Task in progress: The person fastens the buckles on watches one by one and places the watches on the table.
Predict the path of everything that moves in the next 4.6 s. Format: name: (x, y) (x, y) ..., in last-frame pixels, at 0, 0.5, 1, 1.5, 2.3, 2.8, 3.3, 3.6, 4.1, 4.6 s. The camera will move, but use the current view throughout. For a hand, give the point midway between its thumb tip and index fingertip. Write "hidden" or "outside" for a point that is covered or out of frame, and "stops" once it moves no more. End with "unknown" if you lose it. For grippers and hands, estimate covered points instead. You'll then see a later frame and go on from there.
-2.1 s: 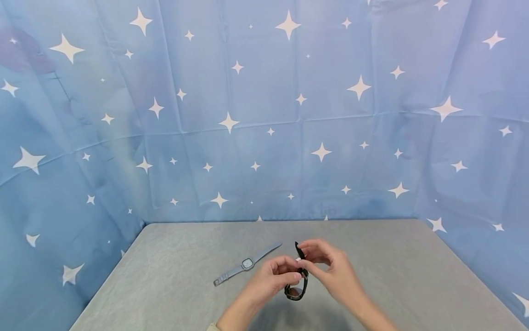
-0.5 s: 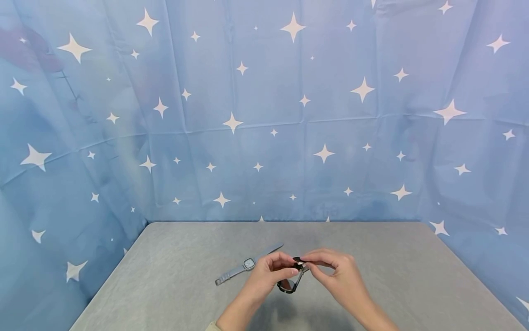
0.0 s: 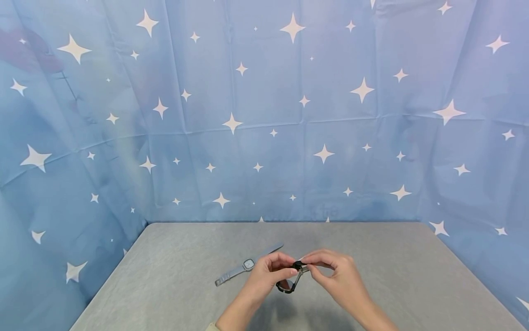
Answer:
black wristwatch: (290, 279) (290, 280) (290, 283) (292, 282) (299, 275) (297, 282) (297, 276) (299, 277) (300, 273) (301, 272)
left hand: (304, 266) (303, 267) (306, 270) (304, 269) (306, 269) (303, 276) (294, 274) (291, 273) (295, 268) (299, 271)
right hand: (311, 265) (312, 268) (308, 273) (304, 272) (309, 268) (301, 277) (303, 274) (304, 274) (307, 269) (308, 266)

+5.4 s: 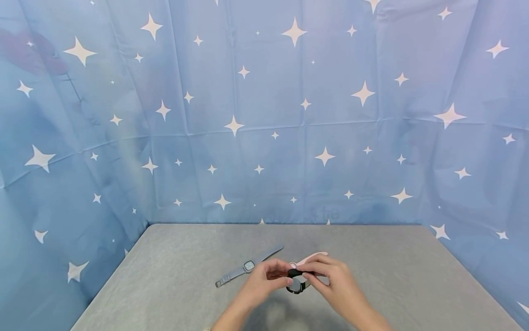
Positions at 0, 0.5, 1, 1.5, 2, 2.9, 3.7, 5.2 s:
black wristwatch: (297, 280) (296, 281) (296, 281) (296, 282) (295, 283) (292, 287) (299, 286) (294, 258)
left hand: (300, 275) (300, 275) (300, 273) (300, 273) (300, 275) (302, 276) (303, 273) (294, 256)
right hand: (305, 273) (306, 276) (308, 276) (309, 278) (310, 280) (303, 279) (306, 272) (304, 251)

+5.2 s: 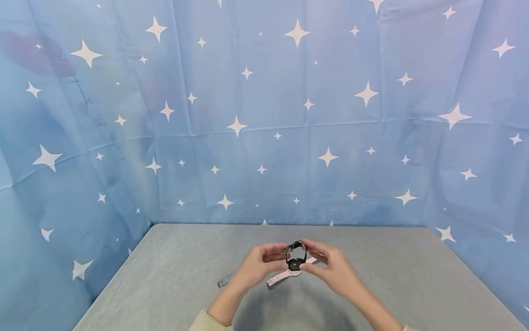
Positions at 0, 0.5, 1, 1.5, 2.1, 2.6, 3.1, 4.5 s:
black wristwatch: (296, 258) (294, 254) (294, 248) (296, 243) (299, 244) (298, 251) stops
left hand: (296, 256) (295, 251) (295, 245) (297, 242) (301, 242) (300, 250) (297, 252) (291, 283)
right hand: (306, 252) (305, 250) (306, 244) (308, 241) (312, 243) (306, 253) (305, 257) (322, 278)

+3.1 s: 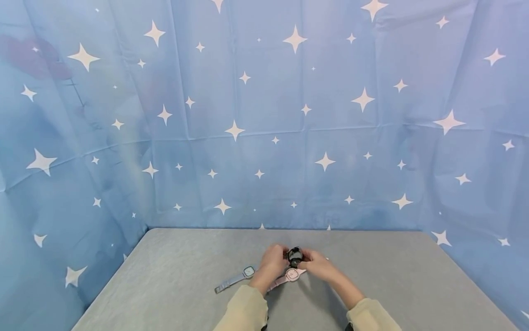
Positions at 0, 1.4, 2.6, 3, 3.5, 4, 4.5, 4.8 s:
pink wristwatch: (292, 275) (297, 284) (296, 282) (298, 276) (299, 275) (296, 276) (290, 271) (291, 268)
left hand: (294, 256) (289, 288) (289, 285) (289, 278) (289, 275) (284, 270) (283, 265) (286, 262)
right hand: (303, 262) (320, 282) (317, 283) (318, 278) (321, 280) (321, 280) (317, 274) (309, 264)

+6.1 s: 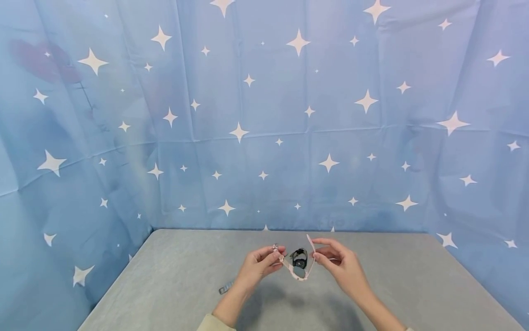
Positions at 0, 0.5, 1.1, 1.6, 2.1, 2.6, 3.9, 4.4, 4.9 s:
pink wristwatch: (298, 274) (296, 273) (298, 274) (300, 277) (300, 278) (300, 279) (304, 285) (302, 284) (300, 286)
left hand: (288, 250) (287, 247) (293, 250) (298, 253) (299, 257) (302, 260) (311, 267) (311, 275) (310, 278)
right hand: (319, 248) (313, 252) (308, 257) (305, 261) (306, 261) (305, 263) (307, 263) (309, 255) (308, 253)

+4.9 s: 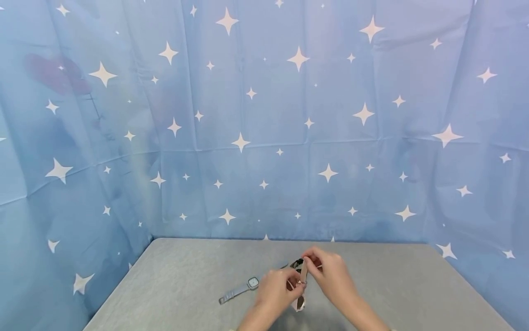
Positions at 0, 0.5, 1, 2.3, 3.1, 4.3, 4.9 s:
pink wristwatch: (300, 294) (301, 295) (298, 294) (294, 294) (290, 296) (295, 289) (294, 288)
left hand: (310, 286) (312, 284) (311, 278) (306, 279) (305, 282) (308, 278) (307, 272)
right hand: (309, 260) (308, 272) (314, 267) (311, 271) (307, 277) (312, 265) (314, 262)

